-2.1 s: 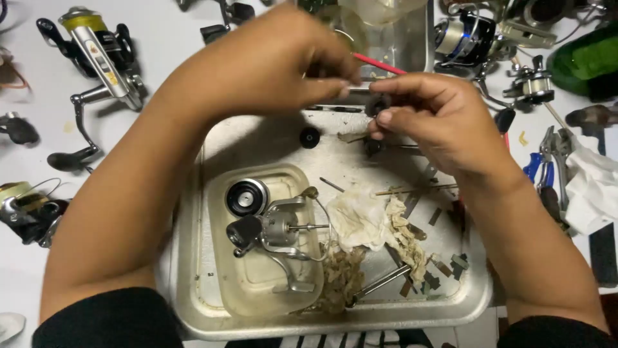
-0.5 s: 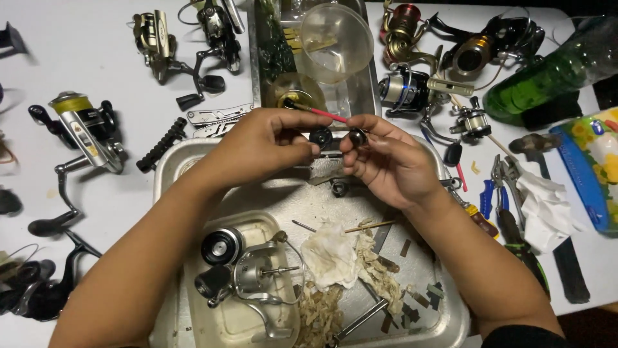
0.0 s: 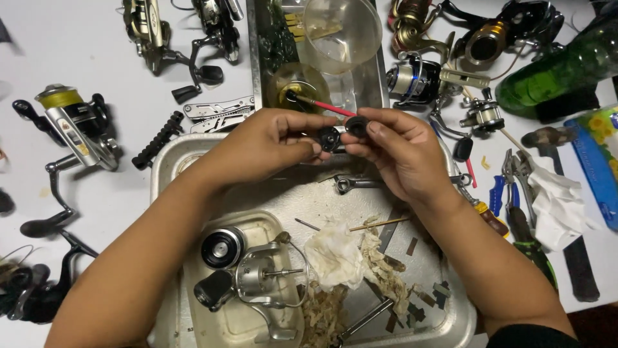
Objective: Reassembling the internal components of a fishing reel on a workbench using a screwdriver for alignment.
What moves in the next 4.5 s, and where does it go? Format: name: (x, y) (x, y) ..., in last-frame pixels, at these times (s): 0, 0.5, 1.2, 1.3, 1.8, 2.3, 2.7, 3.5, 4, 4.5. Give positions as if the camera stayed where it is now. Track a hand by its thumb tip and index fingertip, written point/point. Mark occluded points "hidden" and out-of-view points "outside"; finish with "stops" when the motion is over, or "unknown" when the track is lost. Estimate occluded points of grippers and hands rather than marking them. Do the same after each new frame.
black round drag knob cap: (329, 139) (331, 143) (330, 147) (329, 147) (332, 146) (332, 148) (334, 151) stops
small dark round knob insert: (357, 127) (337, 143) (335, 148) (334, 147) (335, 148) (336, 150) (338, 153) (337, 151) (334, 156) (335, 158)
left hand: (314, 151)/(332, 120) (320, 154)/(341, 123) (321, 158)/(340, 126) (319, 152)/(339, 124) (320, 155)/(341, 126) (320, 157)/(340, 131) (325, 165)/(341, 137) stops
right hand: (373, 129)/(362, 112) (335, 155)/(336, 139) (336, 158)/(337, 139) (335, 160)/(337, 140) (339, 153)/(340, 138) (337, 154)/(338, 138) (337, 160)/(340, 141) (336, 159)/(341, 137) (334, 163)/(336, 143) (346, 154)/(342, 142)

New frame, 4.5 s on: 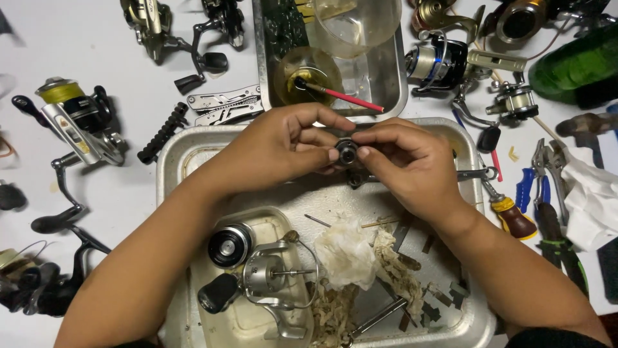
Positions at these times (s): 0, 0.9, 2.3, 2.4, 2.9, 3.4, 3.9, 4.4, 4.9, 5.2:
black round drag knob cap: (346, 152) (342, 156) (337, 173) (337, 175) (336, 179) (335, 181) (335, 168) (338, 163) stops
small dark round knob insert: (348, 155) (342, 156) (337, 176) (336, 178) (336, 183) (336, 182) (337, 169) (343, 165) stops
left hand: (334, 160)/(354, 126) (329, 160)/(345, 139) (327, 172)/(353, 152) (326, 176)/(349, 155) (327, 184)/(353, 154) (330, 180)/(353, 153) (327, 170)/(349, 144) (329, 171)/(352, 157) (330, 168)/(346, 154) (330, 167)/(347, 152)
right hand: (359, 150)/(356, 137) (356, 157)/(351, 141) (350, 178)/(350, 156) (349, 181)/(347, 159) (348, 188)/(344, 167) (347, 183)/(339, 171) (344, 176)/(337, 156) (340, 175)/(341, 154) (344, 174)/(344, 158) (347, 174)/(353, 150)

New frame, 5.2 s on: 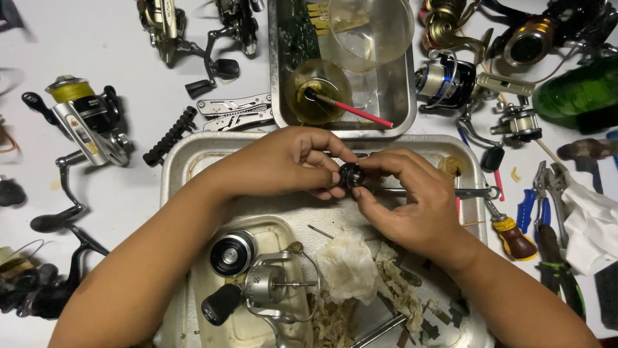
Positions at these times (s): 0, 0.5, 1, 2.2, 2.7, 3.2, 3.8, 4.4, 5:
black round drag knob cap: (349, 176) (350, 177) (348, 177) (345, 189) (343, 180) (321, 146) (321, 154) (325, 162) (320, 152)
small dark round knob insert: (354, 178) (355, 179) (351, 180) (345, 190) (343, 184) (321, 147) (321, 154) (325, 163) (320, 153)
left hand: (340, 180)/(356, 165) (341, 183)/(357, 169) (340, 187)/(358, 171) (339, 193)/(352, 178) (338, 189)/(352, 176) (305, 145)/(328, 132) (313, 154)/(333, 138) (317, 164)/(338, 150) (308, 152)/(332, 141)
right hand: (356, 188)/(363, 164) (354, 194)/(370, 160) (350, 194)/(367, 162) (357, 189)/(358, 170) (360, 185)/(361, 162) (354, 167)/(349, 161) (333, 173)/(346, 166) (368, 174)/(360, 159) (302, 229)/(293, 219)

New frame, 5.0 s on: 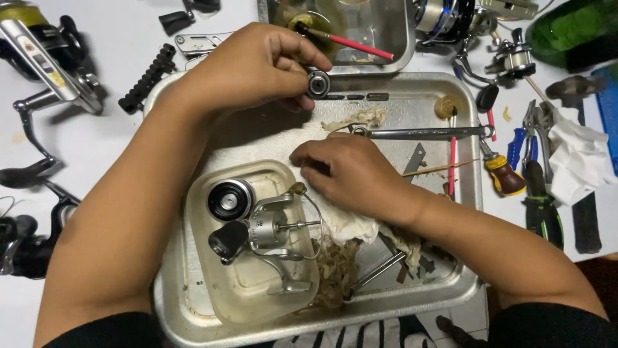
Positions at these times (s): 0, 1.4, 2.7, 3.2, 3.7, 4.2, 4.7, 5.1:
screwdriver with clear and red handle: hidden (425, 183) (445, 190) (448, 192) (445, 192) (437, 192) (436, 187) (438, 186)
left hand: (306, 82)/(330, 70) (300, 76)/(329, 61) (304, 74)/(326, 58) stops
right hand: (301, 169)/(292, 161) (462, 170)/(493, 163) (520, 187)/(531, 178) (524, 202)/(537, 191) (501, 197)/(548, 178) (463, 201)/(485, 176) (461, 189)/(555, 151) (463, 181)/(545, 139)

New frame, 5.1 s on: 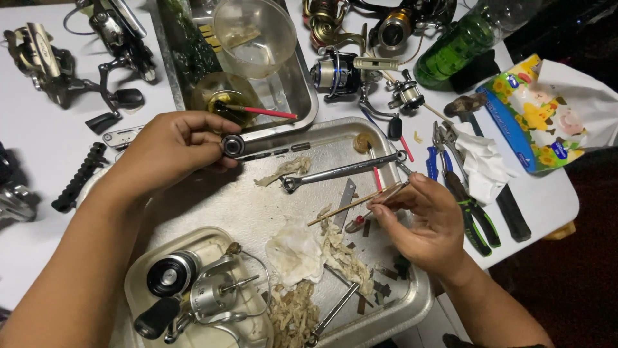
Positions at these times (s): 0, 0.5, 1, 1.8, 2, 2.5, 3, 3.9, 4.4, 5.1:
black round drag knob cap: (232, 145) (232, 145) (231, 145) (233, 138) (231, 136) (226, 130) (225, 129) (230, 135) (232, 138) (231, 140)
small dark round knob insert: (232, 146) (232, 146) (231, 146) (235, 139) (233, 137) (228, 131) (228, 129) (232, 135) (234, 139) (233, 141)
screwdriver with clear and red handle: (365, 217) (364, 216) (364, 217) (332, 196) (306, 181) (287, 172) (282, 175) (280, 180) (301, 200) (299, 185)
left hand: (219, 156)/(237, 134) (218, 157)/(236, 133) (216, 157)/(235, 132) (221, 157)/(236, 132) (218, 149)/(233, 129) (213, 145)/(232, 119) (212, 141)/(231, 116) (219, 147)/(239, 123) stops
right hand: (375, 211)/(415, 167) (372, 210)/(403, 170) (373, 213)/(414, 166) (329, 200)/(333, 188) (307, 187)/(303, 176) (290, 177)/(282, 166) (285, 178)/(276, 167) (285, 182)/(273, 171) (283, 188)/(275, 173) (279, 194)/(274, 181)

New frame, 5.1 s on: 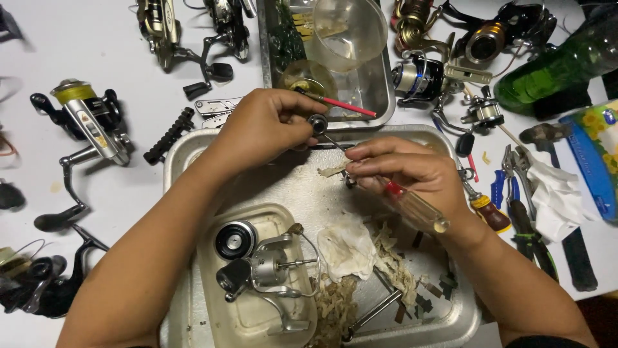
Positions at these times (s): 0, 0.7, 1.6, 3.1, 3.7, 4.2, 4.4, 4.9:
black round drag knob cap: (317, 125) (321, 130) (323, 142) (327, 153) (325, 148) (309, 123) stops
small dark round knob insert: (319, 126) (323, 130) (325, 142) (328, 152) (325, 148) (309, 123) stops
screwdriver with clear and red handle: (380, 180) (381, 146) (388, 146) (400, 141) (394, 152) (414, 135) (385, 140) (396, 132)
left hand: (304, 132)/(325, 111) (314, 134)/(332, 115) (318, 144)/(335, 132) (319, 153)/(340, 142) (316, 150)/(337, 138) (296, 125)/(319, 111) stops
right hand: (358, 185)/(356, 171) (356, 151)/(349, 134) (354, 154)/(357, 140) (371, 153)/(367, 140) (362, 161)/(367, 154) (385, 146)/(382, 134) (361, 149)/(357, 141) (379, 140)/(375, 138)

